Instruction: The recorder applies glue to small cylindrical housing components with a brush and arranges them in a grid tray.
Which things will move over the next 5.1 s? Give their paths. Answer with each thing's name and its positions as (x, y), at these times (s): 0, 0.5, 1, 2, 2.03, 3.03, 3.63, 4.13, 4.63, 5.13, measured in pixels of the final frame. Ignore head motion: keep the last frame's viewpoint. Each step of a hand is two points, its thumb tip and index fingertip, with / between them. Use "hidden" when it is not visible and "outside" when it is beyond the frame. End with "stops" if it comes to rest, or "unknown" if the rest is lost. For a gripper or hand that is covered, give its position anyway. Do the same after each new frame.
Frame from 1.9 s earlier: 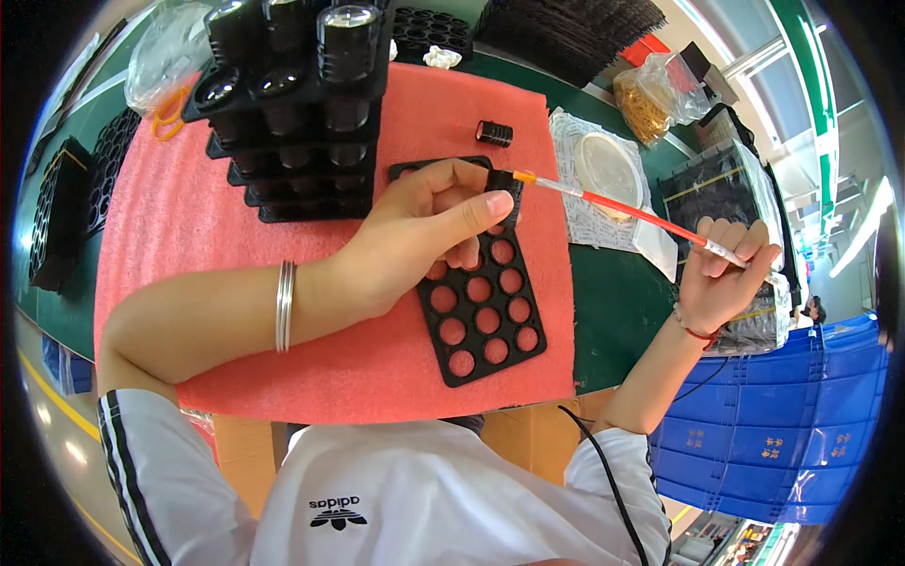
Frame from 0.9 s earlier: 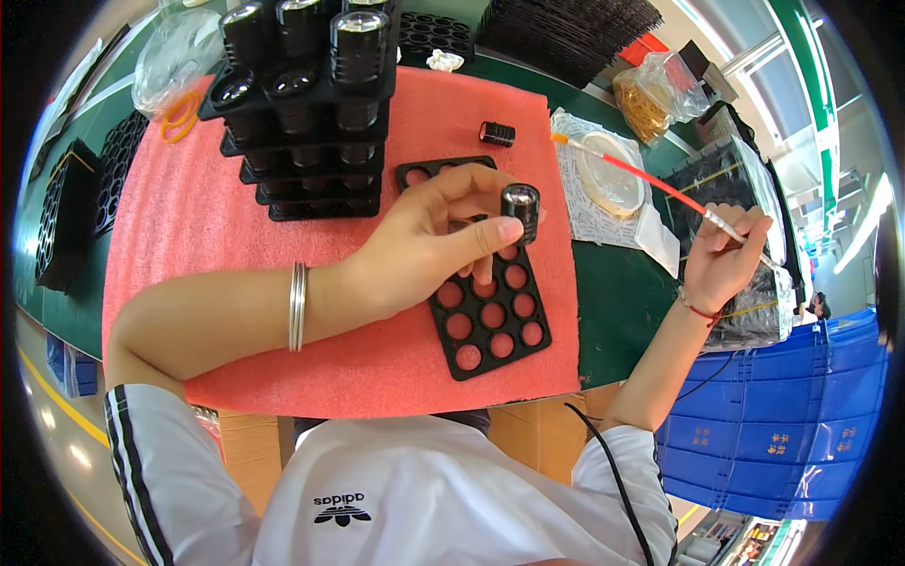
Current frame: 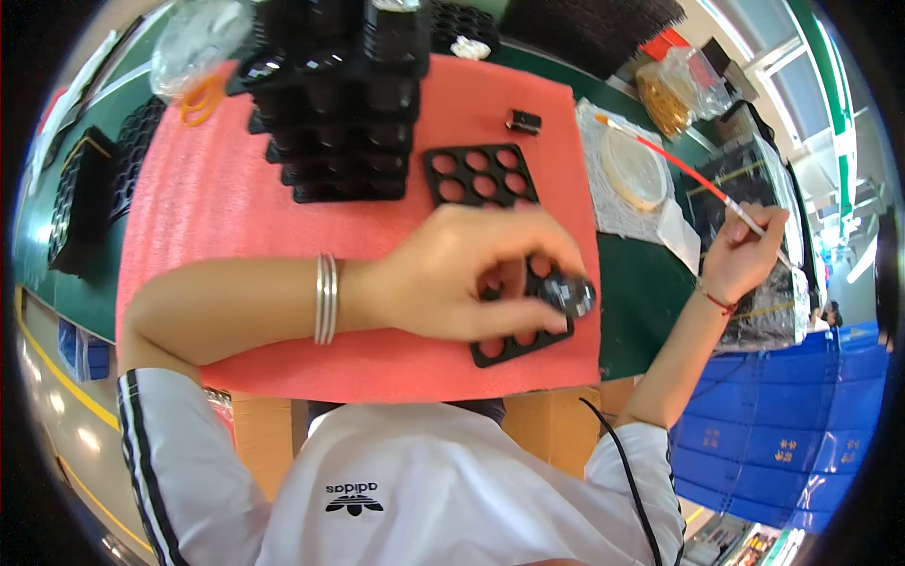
black cylindrical housing: (568, 294) (616, 281) (597, 262) (589, 205) (590, 201) outside (334, 38) stops
left hand: (537, 325)/(563, 283) (561, 294)/(621, 228) (556, 287)/(599, 219) (553, 287)/(580, 176) (556, 287)/(578, 170) (268, 82)/outside (311, 73)/(314, 17) (305, 66)/(316, 12) (307, 79)/(315, 19) (314, 52)/(305, 6)

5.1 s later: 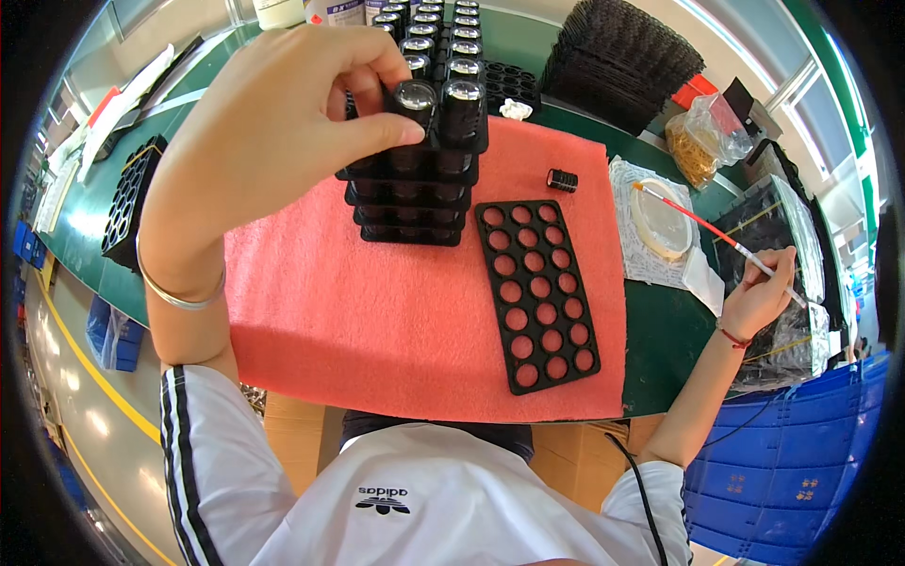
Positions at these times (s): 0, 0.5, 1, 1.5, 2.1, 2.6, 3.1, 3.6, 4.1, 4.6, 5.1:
red and white paintbrush: (724, 236) (725, 239) (725, 238) (726, 236) (733, 237) (745, 249) (739, 257) (721, 225) (690, 231) (674, 236) (674, 234)
black cylindrical housing: (563, 180) (563, 180) (563, 180) (563, 180) (563, 180) (573, 176) (580, 275) (557, 233) (549, 216) stops
left hand: (393, 123)/(384, 83) (398, 116)/(374, 78) (383, 117)/(359, 79) (545, 325)/(534, 306) (571, 277)/(576, 263) (560, 183)/(562, 163) (568, 295)/(579, 256) (546, 208)/(567, 249) (530, 195)/(565, 230) (530, 190)/(566, 226) (525, 187)/(561, 236)
right hand: (791, 253)/(767, 264) (787, 253)/(767, 264) (789, 250)/(767, 265) (793, 250)/(767, 264) (796, 255)/(772, 261) (784, 233)/(756, 245) (776, 233)/(743, 249) (806, 262)/(783, 274) (798, 263)/(771, 276) (775, 251)/(749, 267) (773, 251)/(748, 264)

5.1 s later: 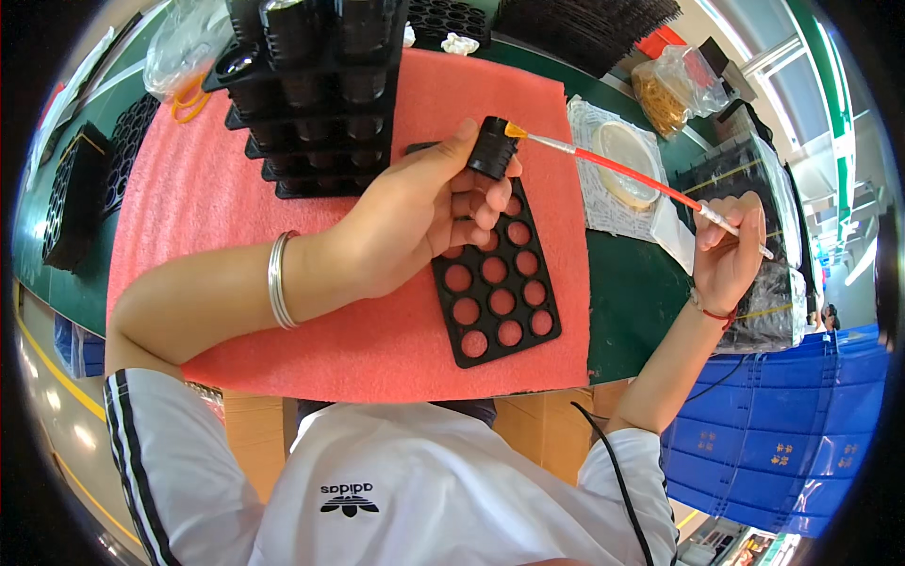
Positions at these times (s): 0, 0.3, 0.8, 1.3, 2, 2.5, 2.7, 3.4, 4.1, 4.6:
red and white paintbrush: (646, 181) (650, 184) (665, 174) (668, 172) (667, 176) (668, 184) (659, 185) stops
black cylindrical housing: (492, 147) (489, 147) (505, 157) (530, 182) (541, 206) (545, 224) (540, 230) (533, 226) (531, 233) (529, 269)
left hand: (463, 119)/(510, 178) (458, 117)/(511, 180) (474, 124)/(520, 183) (520, 166)/(530, 200) (535, 215)/(538, 206) (540, 244)/(539, 224) (539, 250)/(535, 232) (533, 246)/(530, 226) (535, 250)/(523, 235) (527, 293)/(525, 271)
right hand: (761, 210)/(732, 222) (764, 210)/(734, 224) (756, 196)/(729, 206) (754, 192)/(728, 202) (750, 191)/(723, 199) (736, 185)/(711, 193) (729, 182)/(703, 194) stops

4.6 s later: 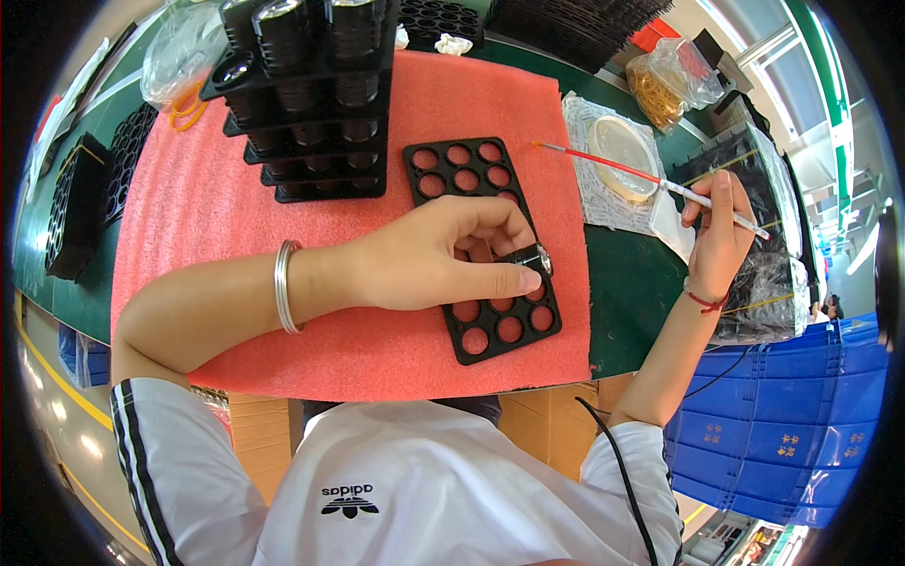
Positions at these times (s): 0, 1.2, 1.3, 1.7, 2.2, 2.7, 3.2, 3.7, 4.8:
red and white paintbrush: (655, 180) (654, 178) (654, 179) (661, 179) (669, 175) (723, 211) (698, 204) (664, 209) (657, 205)
black cylindrical housing: (526, 265) (525, 223) (525, 225) (524, 219) (521, 215) (513, 224) (519, 222) (518, 218) (515, 212)
left hand: (525, 288)/(523, 267) (523, 245)/(514, 219) (522, 250)/(513, 219) (523, 242)/(515, 215) (520, 228)/(519, 212) (521, 239)/(513, 219) (526, 242)/(513, 220) (534, 242)/(511, 215) (537, 236)/(513, 217)
right hand: (721, 174)/(696, 188) (721, 173)/(694, 188) (720, 173)/(693, 188) (728, 176)/(701, 187) (745, 179)/(711, 190) (777, 205)/(734, 212) (788, 221)/(748, 231) (792, 213)/(756, 230) (777, 198)/(739, 214)

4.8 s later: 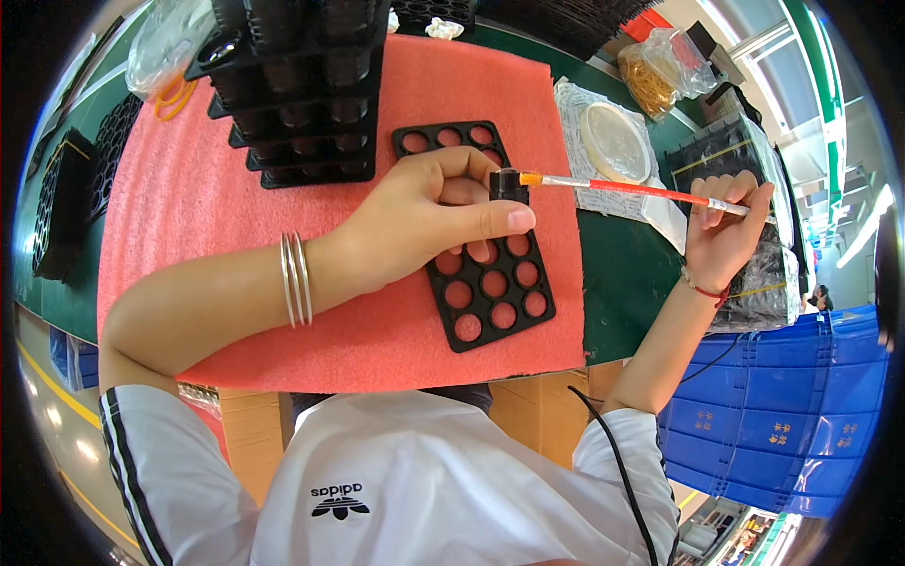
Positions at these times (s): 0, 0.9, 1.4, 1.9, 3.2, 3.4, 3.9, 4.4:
red and white paintbrush: (651, 191) (655, 190) (662, 190) (651, 193) (696, 144) (696, 141) (686, 147) (691, 137)
black cylindrical housing: (509, 195) (509, 195) (510, 194) (509, 189) (618, 264) outside (211, 28) (232, 22)
left hand: (532, 219)/(505, 201) (529, 217)/(508, 200) (530, 212)/(512, 193) (528, 211)/(499, 199) (554, 318)/(592, 187) (262, 41)/outside (219, 61)/(187, 31) (207, 61)/(190, 31)
right hand: (771, 188)/(733, 202) (765, 183)/(733, 199) (776, 190)/(749, 206) (753, 180)/(737, 168) (756, 183)/(750, 166) stops

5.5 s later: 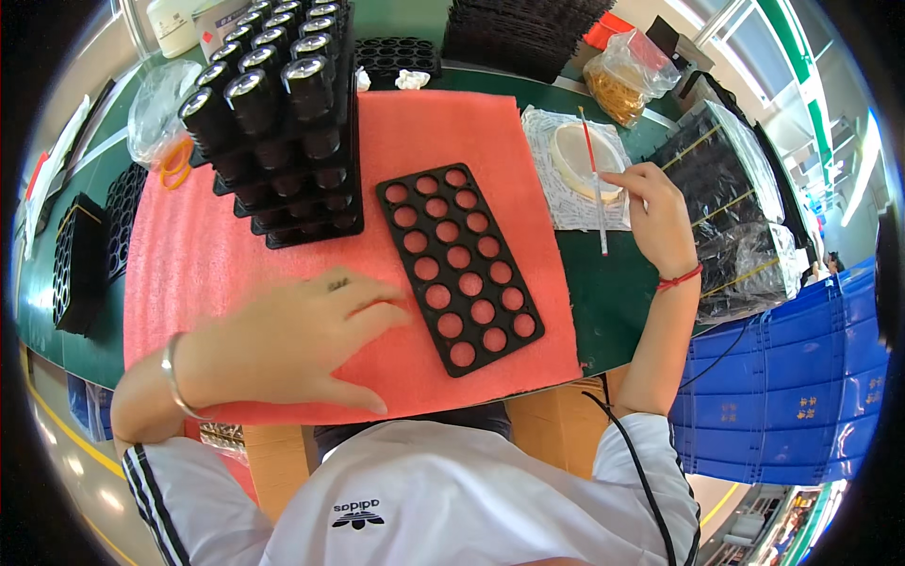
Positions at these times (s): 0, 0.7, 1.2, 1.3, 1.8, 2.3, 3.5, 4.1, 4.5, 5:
red and white paintbrush: (594, 174) (548, 176) stops
black plastic grid tray: (460, 263) (460, 263) (463, 263) (466, 261) (480, 233) (484, 227) hidden hidden hidden hidden
left hand: (376, 406)/(396, 314) (413, 399)/(439, 298) (412, 360)/(414, 254) (412, 353)/(413, 252) (414, 327)/(419, 258) (422, 344)/(424, 285) (429, 342)/(435, 277) (434, 343)/(440, 277) (443, 349)/(451, 285) (421, 347)/(432, 265)
right hand: (635, 193)/(614, 171) (490, 291)/(490, 226) (448, 286)/(472, 178) (444, 293)/(469, 179) (437, 241)/(457, 148) (439, 219)/(469, 139) (410, 18)/outside (399, 14)/(394, 3) outside (486, 3)/outside

